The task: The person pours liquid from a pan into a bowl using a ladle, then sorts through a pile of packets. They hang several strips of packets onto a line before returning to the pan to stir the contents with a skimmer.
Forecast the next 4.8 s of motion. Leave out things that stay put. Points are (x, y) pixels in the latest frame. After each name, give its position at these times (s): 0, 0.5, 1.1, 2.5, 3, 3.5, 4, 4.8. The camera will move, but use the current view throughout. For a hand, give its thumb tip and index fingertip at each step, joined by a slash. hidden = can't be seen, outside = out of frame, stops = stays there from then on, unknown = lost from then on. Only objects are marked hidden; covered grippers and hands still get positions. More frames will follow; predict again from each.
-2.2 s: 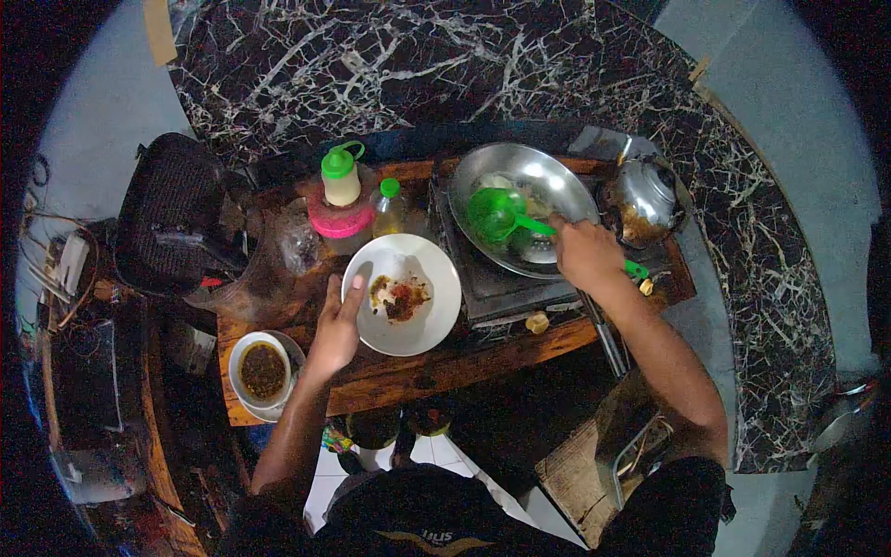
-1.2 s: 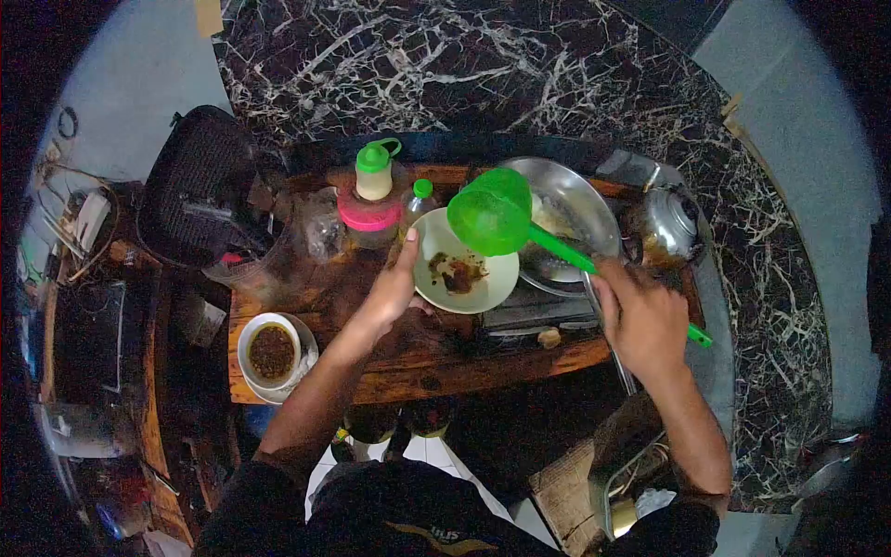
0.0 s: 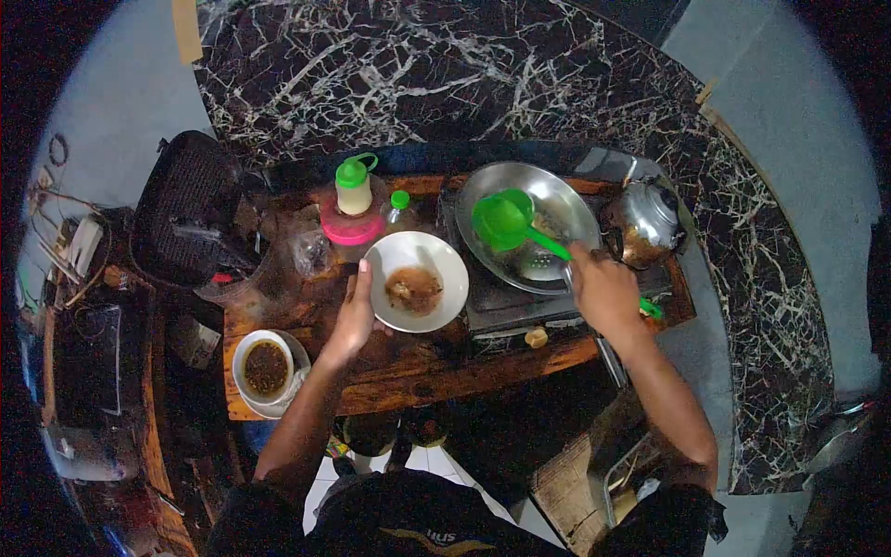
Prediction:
green plastic ladle: (507, 221) (504, 231) (501, 229) (437, 221) (514, 209) (505, 229) (512, 210) (502, 228)
white bowl with seasoning and light broth: (415, 281) (416, 282) (423, 279) (430, 270) (420, 274) (422, 278) stops
left hand: (361, 259)/(374, 274) (365, 261)/(368, 273) (372, 255)/(372, 267) (376, 240)/(386, 256) (368, 253)/(383, 268) (367, 259)/(379, 273) (371, 260)/(364, 273) (374, 258)/(363, 266)
right hand: (577, 269)/(576, 249) (560, 273)/(552, 253) (563, 263)/(562, 249) (556, 316)/(535, 279) (588, 265)/(589, 246) (556, 269)/(552, 253) (572, 261)/(558, 237) (555, 273)/(545, 247)

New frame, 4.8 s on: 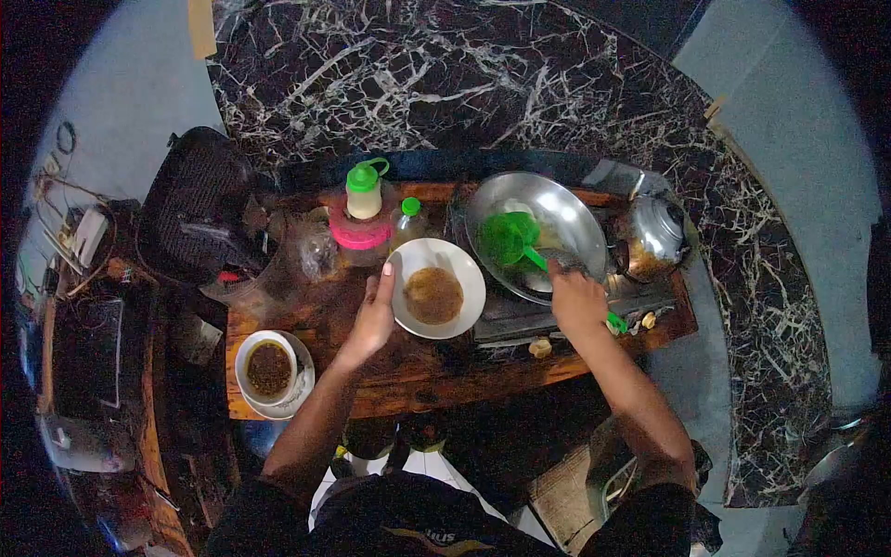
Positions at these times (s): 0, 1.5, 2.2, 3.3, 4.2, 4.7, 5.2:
green plastic ladle: (511, 238) (511, 235) (509, 234) (490, 234) (516, 231) (514, 238) (509, 230)
white bowl with seasoning and light broth: (434, 288) (433, 282) (437, 282) (456, 278) (433, 283) stops
left hand: (385, 265)/(372, 271) (386, 256)/(373, 268) (389, 257)/(378, 269) (409, 250)/(418, 261) (382, 262)/(394, 276) (377, 261)/(385, 273) (380, 259)/(380, 270)
right hand: (562, 284)/(553, 259) (560, 285)/(553, 264) (562, 277)/(562, 262) (591, 318)/(577, 282) (573, 284)/(574, 267) (561, 285)/(555, 267) (568, 270)/(570, 260)

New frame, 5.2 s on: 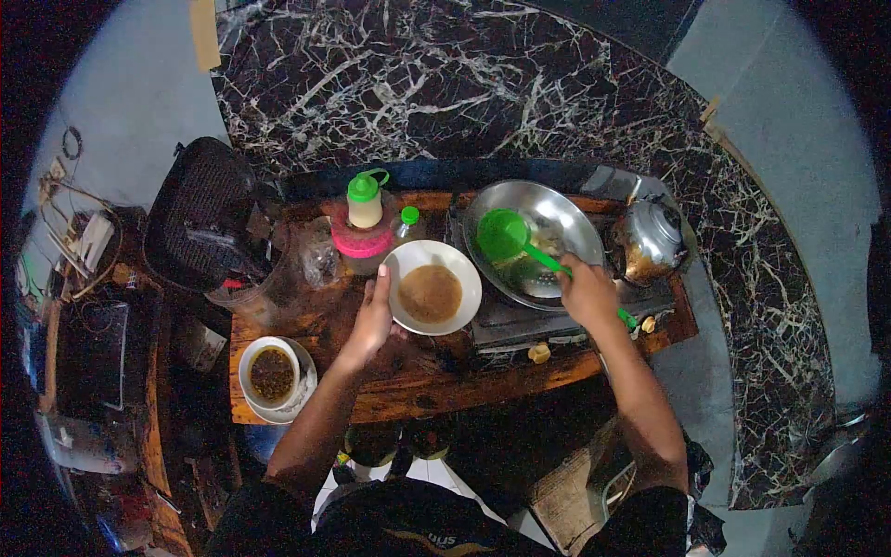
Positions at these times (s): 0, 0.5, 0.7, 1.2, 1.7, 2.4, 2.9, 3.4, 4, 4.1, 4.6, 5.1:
green plastic ladle: (505, 237) (491, 230) (477, 239) (445, 244) (408, 248) (425, 257) (390, 261) (328, 278) (261, 189) (307, 134) (198, 126) (158, 119)
white bowl with seasoning and light broth: (432, 287) (446, 284) (447, 284) (434, 284) (382, 313) (367, 331) stops
left hand: (380, 266)/(380, 277) (396, 260)/(401, 269) (398, 258)/(401, 266) (381, 253)/(397, 266) (334, 307)/(340, 314) (335, 333)/(338, 322) (325, 341)/(316, 337) (280, 412)/(291, 409) (232, 419)/(240, 414) (228, 413)/(234, 405) (189, 240)/(185, 238) (166, 129)/(145, 68)
right hand: (564, 275)/(566, 265) (589, 282)/(589, 269) (577, 300)/(574, 281) (567, 327)/(539, 294) (523, 315)/(520, 294) (512, 333)/(507, 313) (511, 385)/(490, 356) (452, 376)/(431, 360) (360, 294)/(358, 245) (349, 263)/(362, 209) (291, 200)/(285, 234) (249, 162)/(247, 181)

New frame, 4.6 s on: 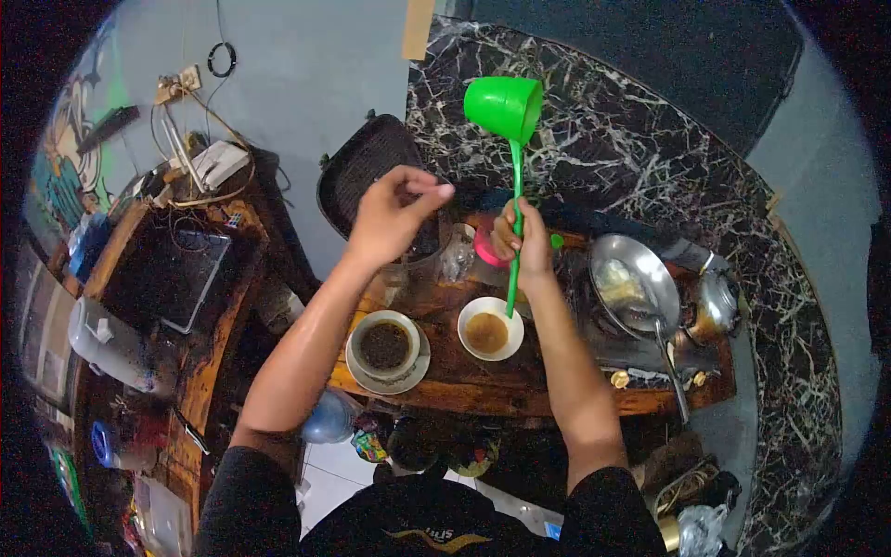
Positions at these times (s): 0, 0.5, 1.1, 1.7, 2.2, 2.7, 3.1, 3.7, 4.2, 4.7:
green plastic ladle: (505, 113) (443, 82) (430, 115) (419, 158) (424, 180) stops
metal skimmer: (642, 320) (642, 320) (642, 320) (642, 320) (642, 320) (642, 320) (641, 317) (666, 292) (646, 284) (649, 276)
left hand: (442, 190)/(424, 188) (431, 93)/(418, 31) (411, 87)/(403, 52) (390, 94)/(388, 78) (374, 155)/(386, 133) (543, 287)/(543, 263) (614, 243)/(600, 238) (588, 227)/(581, 225) (585, 217)/(577, 215) (581, 226)/(580, 223)
right hand: (526, 197)/(510, 220) (474, 155)/(462, 169) (413, 166)/(414, 159) (413, 197)/(407, 179) (500, 225)/(522, 225) (672, 371)/(690, 353) (685, 388)/(699, 379) (707, 339)/(713, 343) (690, 344)/(689, 349) (703, 342)/(707, 340)

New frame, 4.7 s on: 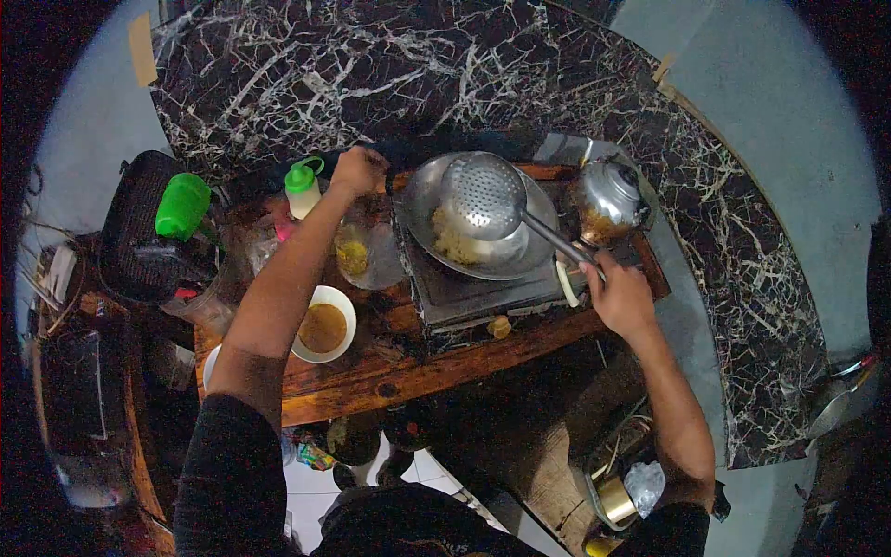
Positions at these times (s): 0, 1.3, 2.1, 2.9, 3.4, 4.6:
metal skimmer: (486, 196) (520, 196) (500, 232) (478, 188) (480, 185) (496, 199)
left hand: (382, 165)/(382, 162) (385, 168)/(388, 165) (383, 167)/(386, 166) (382, 168)/(386, 166) (390, 159)/(387, 154) (346, 323)/(348, 302)
right hand: (586, 267)/(595, 259) (606, 227)/(616, 222) (596, 248)/(607, 245) (581, 227)/(589, 210) (569, 226)/(582, 216) (568, 271)/(583, 257)

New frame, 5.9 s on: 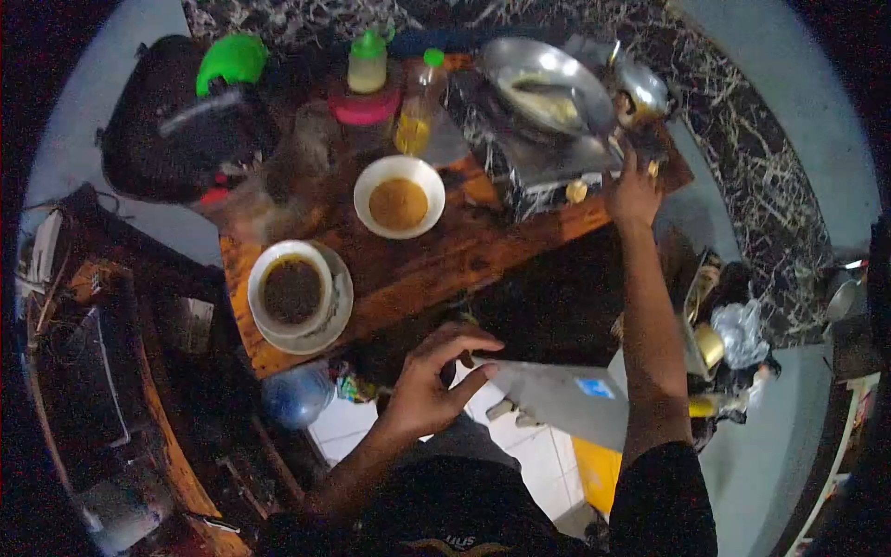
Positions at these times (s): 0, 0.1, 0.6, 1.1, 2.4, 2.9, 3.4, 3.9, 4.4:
bunch of colorful packet strips: hidden hidden (665, 452) (665, 452) (665, 452) (665, 452) (668, 450) (678, 453) (690, 458)
left hand: (492, 369)/(496, 344) (490, 393)/(491, 365) (566, 487)/(587, 463) (638, 550)/(661, 542) (639, 529)/(652, 519) (664, 496)/(662, 487) (660, 465)/(661, 456) (686, 466)/(684, 462) (698, 470)/(697, 463)
right hand: (612, 173)/(632, 150) (597, 188)/(621, 161) (571, 494)/(574, 500) (625, 556)/outside (646, 528)/(651, 523) (655, 511)/(653, 508) (660, 476)/(659, 473) (668, 474)/(670, 476) (693, 484)/(700, 485)

